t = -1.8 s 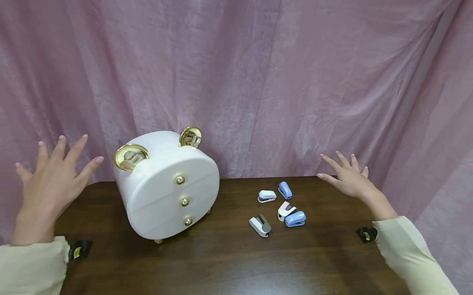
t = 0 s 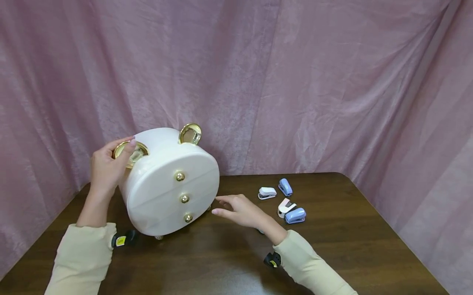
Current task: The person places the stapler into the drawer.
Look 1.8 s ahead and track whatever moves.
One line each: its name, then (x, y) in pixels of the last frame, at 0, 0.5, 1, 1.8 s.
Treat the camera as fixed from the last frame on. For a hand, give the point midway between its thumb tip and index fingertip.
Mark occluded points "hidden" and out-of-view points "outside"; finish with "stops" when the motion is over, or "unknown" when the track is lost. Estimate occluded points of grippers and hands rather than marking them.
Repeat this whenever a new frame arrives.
right hand: (212, 204) (196, 212) (188, 222) (193, 221)

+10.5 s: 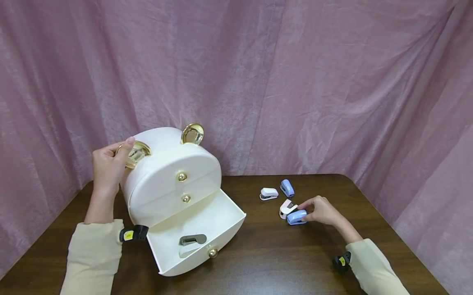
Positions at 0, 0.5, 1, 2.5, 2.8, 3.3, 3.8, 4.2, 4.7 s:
blue stapler: (297, 217) (297, 214) (287, 203) (215, 228) (214, 231) (212, 233) stops
right hand: (297, 214) (298, 210) (288, 202) (215, 223) (215, 227) (215, 228) (226, 214) (255, 200) (285, 199)

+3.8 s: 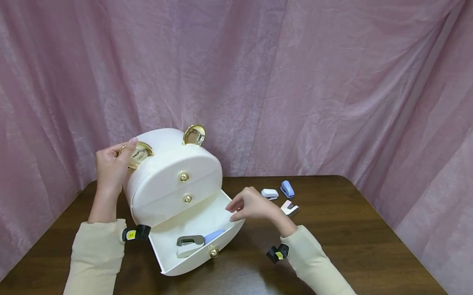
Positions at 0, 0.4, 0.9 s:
right hand: (227, 214) (256, 200) (285, 199)

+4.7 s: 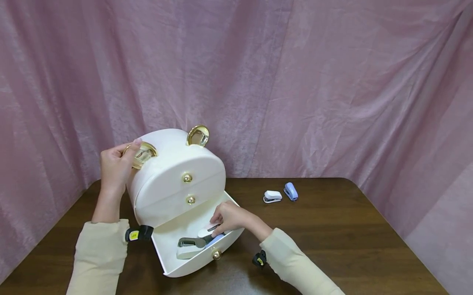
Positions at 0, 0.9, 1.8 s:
right hand: (211, 228) (251, 197) (274, 195)

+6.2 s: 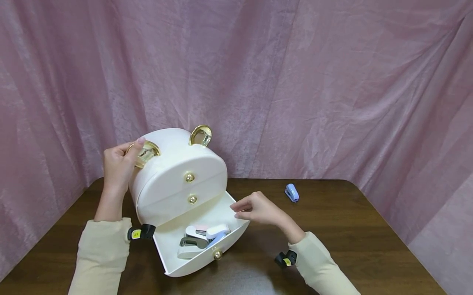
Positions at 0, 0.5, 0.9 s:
right hand: (232, 211) (270, 192) (289, 187)

